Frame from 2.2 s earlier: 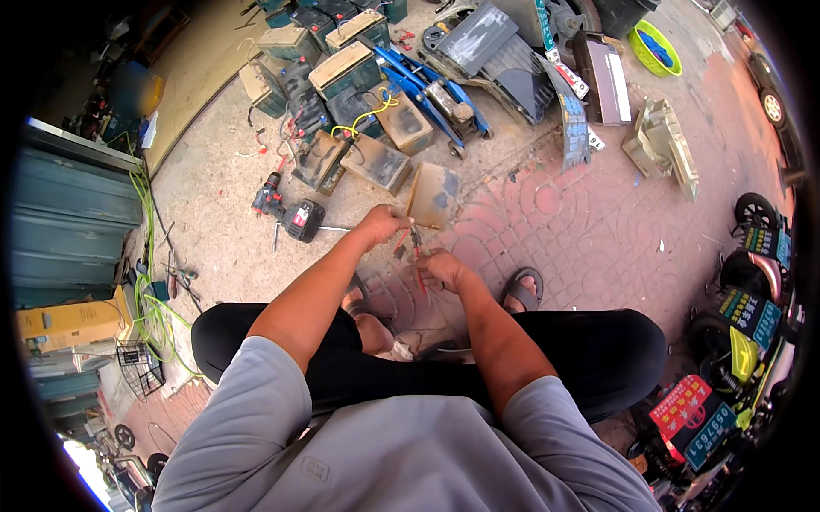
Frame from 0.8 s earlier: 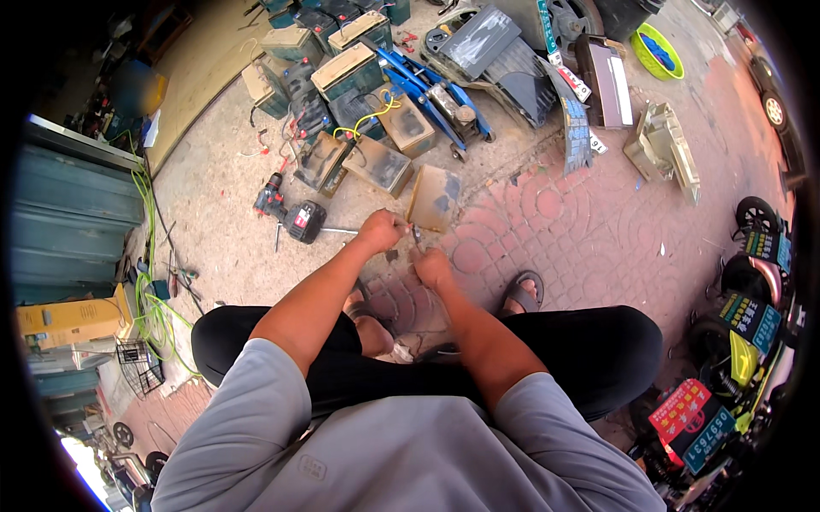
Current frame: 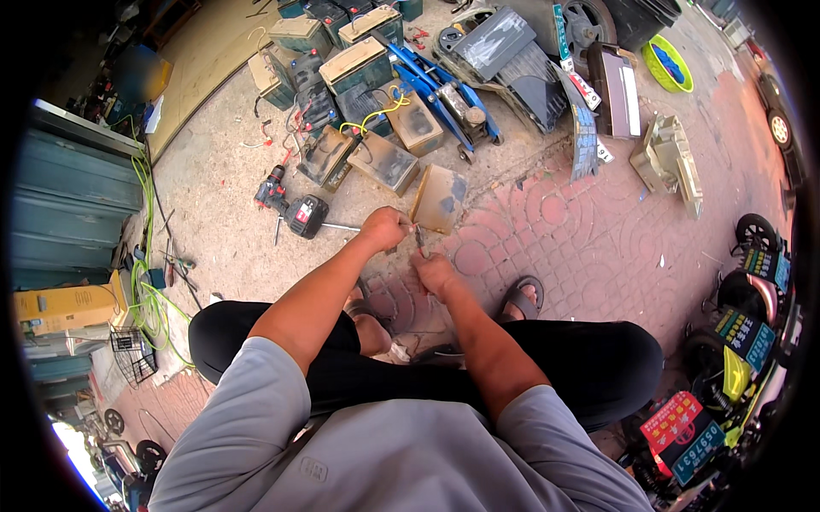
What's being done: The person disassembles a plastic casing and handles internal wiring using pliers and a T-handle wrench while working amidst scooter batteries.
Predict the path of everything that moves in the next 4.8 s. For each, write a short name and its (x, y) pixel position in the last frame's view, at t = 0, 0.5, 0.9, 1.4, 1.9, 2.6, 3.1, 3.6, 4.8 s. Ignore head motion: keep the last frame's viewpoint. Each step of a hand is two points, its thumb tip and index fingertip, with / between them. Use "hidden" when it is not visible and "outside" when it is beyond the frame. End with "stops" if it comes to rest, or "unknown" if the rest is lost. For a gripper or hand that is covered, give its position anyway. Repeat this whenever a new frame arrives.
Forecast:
right hand: (410, 255)/(413, 270) (420, 252)/(428, 264) (416, 248)/(404, 260) (415, 248)/(424, 262) (413, 240)/(413, 260) (414, 248)/(404, 258) (415, 251)/(418, 266) (417, 246)/(408, 257) (422, 249)/(430, 261)

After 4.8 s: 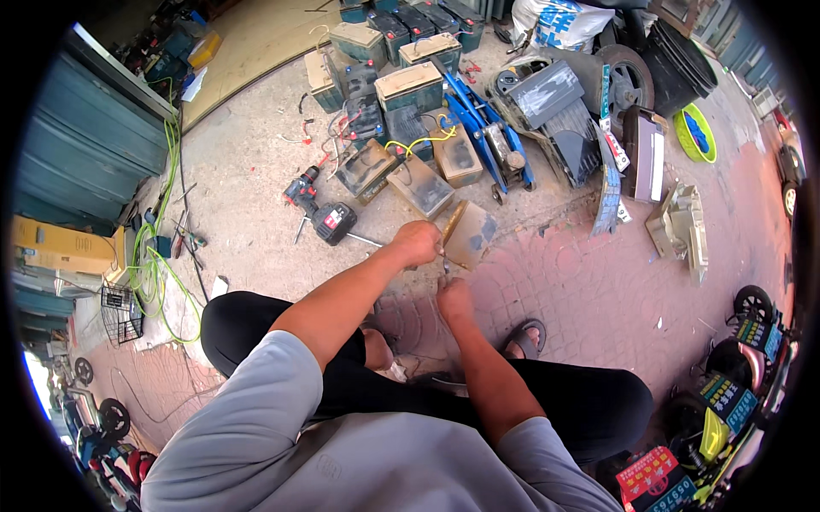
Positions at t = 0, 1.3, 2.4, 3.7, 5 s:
red-handled cutting pliers: (447, 274) (515, 275) (504, 295) stops
dusty brown battery: (469, 234) (469, 234) (528, 249) (530, 257) (530, 257)
left hand: (441, 255)/(432, 253) (444, 232)/(441, 233) (326, 232)/(326, 226) (342, 331)/(341, 328) (207, 260)/(196, 261)
right hand: (437, 278)/(442, 290) (502, 270)/(508, 280) (522, 246)/(544, 257) (418, 212)/(435, 211) (367, 261)/(366, 244)

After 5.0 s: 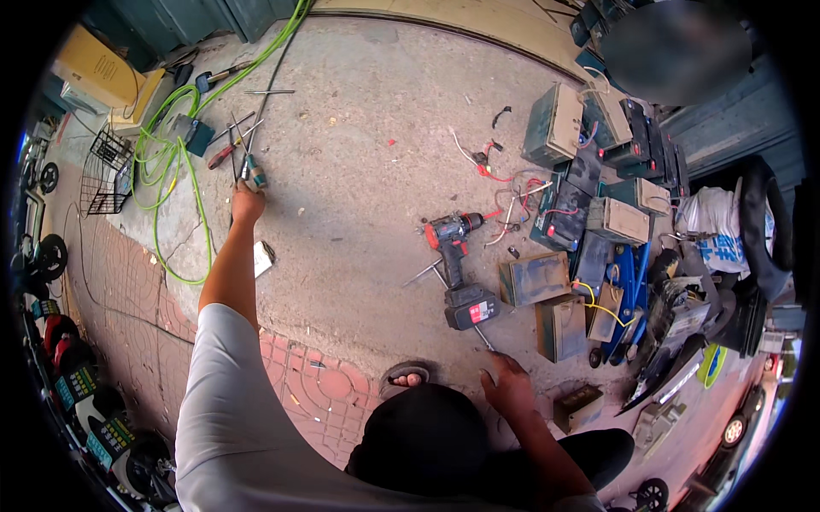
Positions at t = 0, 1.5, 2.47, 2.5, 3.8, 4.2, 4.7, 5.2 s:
T-handle wrench: (247, 154) (733, 356) (597, 468) (594, 470) (603, 453) (590, 456) (590, 458) (571, 468)
left hand: (251, 193)/(235, 183) (685, 370)/(670, 359) (574, 422)/(584, 410) (570, 422)/(579, 410) (509, 420)/(507, 417) (503, 419)/(501, 416) stops
right hand: (484, 372)/(491, 352) (683, 450)/(702, 394) (567, 486)/(568, 480) (567, 487)/(569, 481) (586, 481)/(594, 469) (574, 482)/(583, 471) (563, 483)/(575, 475) (548, 486)/(557, 479)

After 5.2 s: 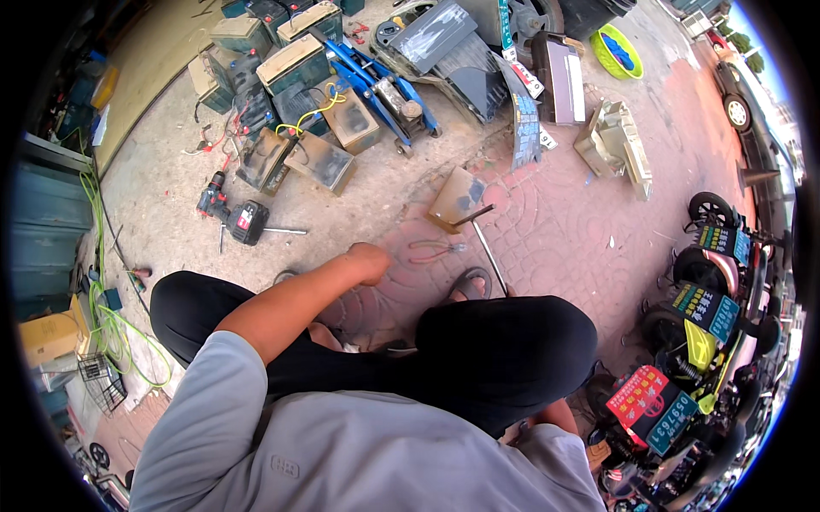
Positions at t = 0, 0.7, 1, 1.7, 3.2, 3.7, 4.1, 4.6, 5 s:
red-handled cutting pliers: (439, 250) (439, 250) (439, 250) (439, 250) (429, 256) (406, 140) (335, 215) (326, 202) (324, 202)
T-handle wrench: (491, 257) (493, 251) (517, 231) (517, 257) stops
dusty brown battery: (320, 163) (320, 163) (320, 163) (308, 157) (311, 202) (303, 202) stops
short yellow wire: (287, 127) (287, 127) (287, 127) (287, 127) (301, 153) (306, 167) (301, 163) stops
left hand: (371, 274)/(372, 273) (368, 261)/(370, 261) (357, 198)/(359, 184) (334, 197)/(345, 158) (307, 151)/(310, 159) (301, 163)/(291, 172) (289, 167)/(278, 168) (282, 171)/(275, 171) (281, 165)/(278, 164)
right hand: (498, 296)/(501, 280) (510, 295)/(509, 286) (518, 278)/(511, 273) (456, 264)/(456, 248) (423, 258)/(424, 253) (384, 127)/(385, 127) (331, 215)/(326, 219) (326, 196)/(318, 203) (326, 196)/(315, 202)

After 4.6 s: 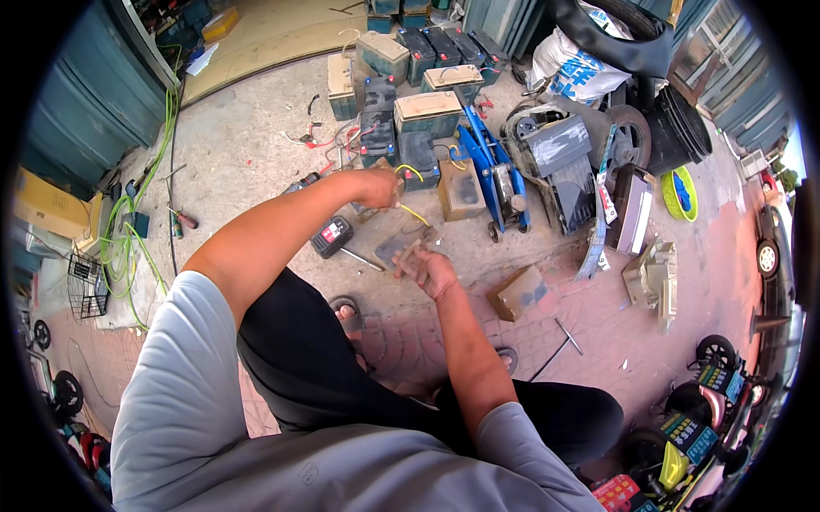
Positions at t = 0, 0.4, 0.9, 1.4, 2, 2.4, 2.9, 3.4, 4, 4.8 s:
red-handled cutting pliers: (415, 252) (413, 251) (414, 252) (433, 243) (429, 259) (447, 253) (454, 225) (437, 244) (442, 222) (446, 216)
short yellow wire: (407, 209) (409, 208) (408, 209) (411, 212) (414, 194) (382, 163) (400, 143) (404, 144) (392, 138) (347, 145)
left hand: (398, 209)/(387, 204) (398, 203)/(392, 200) (400, 208)/(392, 204) (397, 211)/(388, 206) (398, 183)/(395, 182) (390, 128)/(399, 125) (397, 147)/(403, 144) (405, 145)/(400, 152) (398, 140)/(393, 145) (336, 118)/(335, 116)
right hand: (418, 247)/(406, 249) (416, 246)/(403, 247) (419, 239)/(407, 247) (421, 244)/(426, 263) (421, 253)/(415, 267) (431, 250)/(435, 257) (445, 235)/(447, 231) (439, 238)/(447, 239) (434, 235)/(441, 240) (438, 226)/(443, 238)

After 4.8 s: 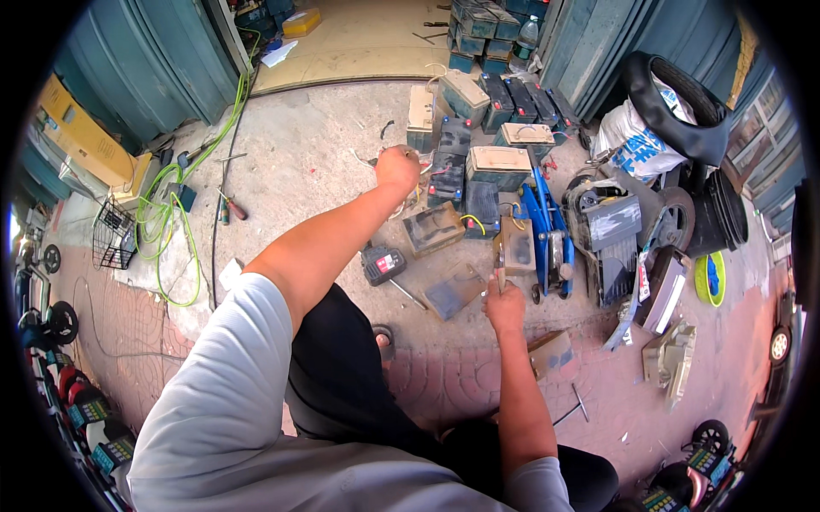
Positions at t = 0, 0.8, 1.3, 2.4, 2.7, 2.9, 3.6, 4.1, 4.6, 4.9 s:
red-handled cutting pliers: (500, 271) (591, 256) (645, 369) (618, 367) (567, 346) (511, 321) (491, 299) (496, 291) (510, 290) (505, 299)
dusty dark brown battery: (433, 229) (447, 231) (443, 231) (477, 274) (468, 279) (468, 279) (468, 279) (468, 279) (472, 274) (476, 274)
short yellow wire: (416, 179) (400, 158) stops
curved yellow wire: (474, 219) (474, 219) (470, 220) (519, 274) (521, 273) (522, 255) (521, 255) (521, 262) (479, 289) (481, 284)
left hand: (415, 154)/(414, 151) (443, 242)/(433, 216) (440, 247)/(421, 208) (488, 289)/(480, 240) (507, 271)/(503, 262) (505, 260)/(502, 252) (506, 263)/(501, 253) (494, 274)/(497, 248) (465, 304)/(472, 244) (476, 299)/(477, 242)
right hand: (490, 279)/(490, 291) (588, 252)/(576, 260) (635, 376)/(613, 378) (611, 374)/(599, 372) (559, 360)/(551, 360) (507, 338)/(503, 330) (488, 295)/(478, 291) (489, 287)/(483, 299) (517, 299)/(524, 305) (504, 306)/(512, 310)

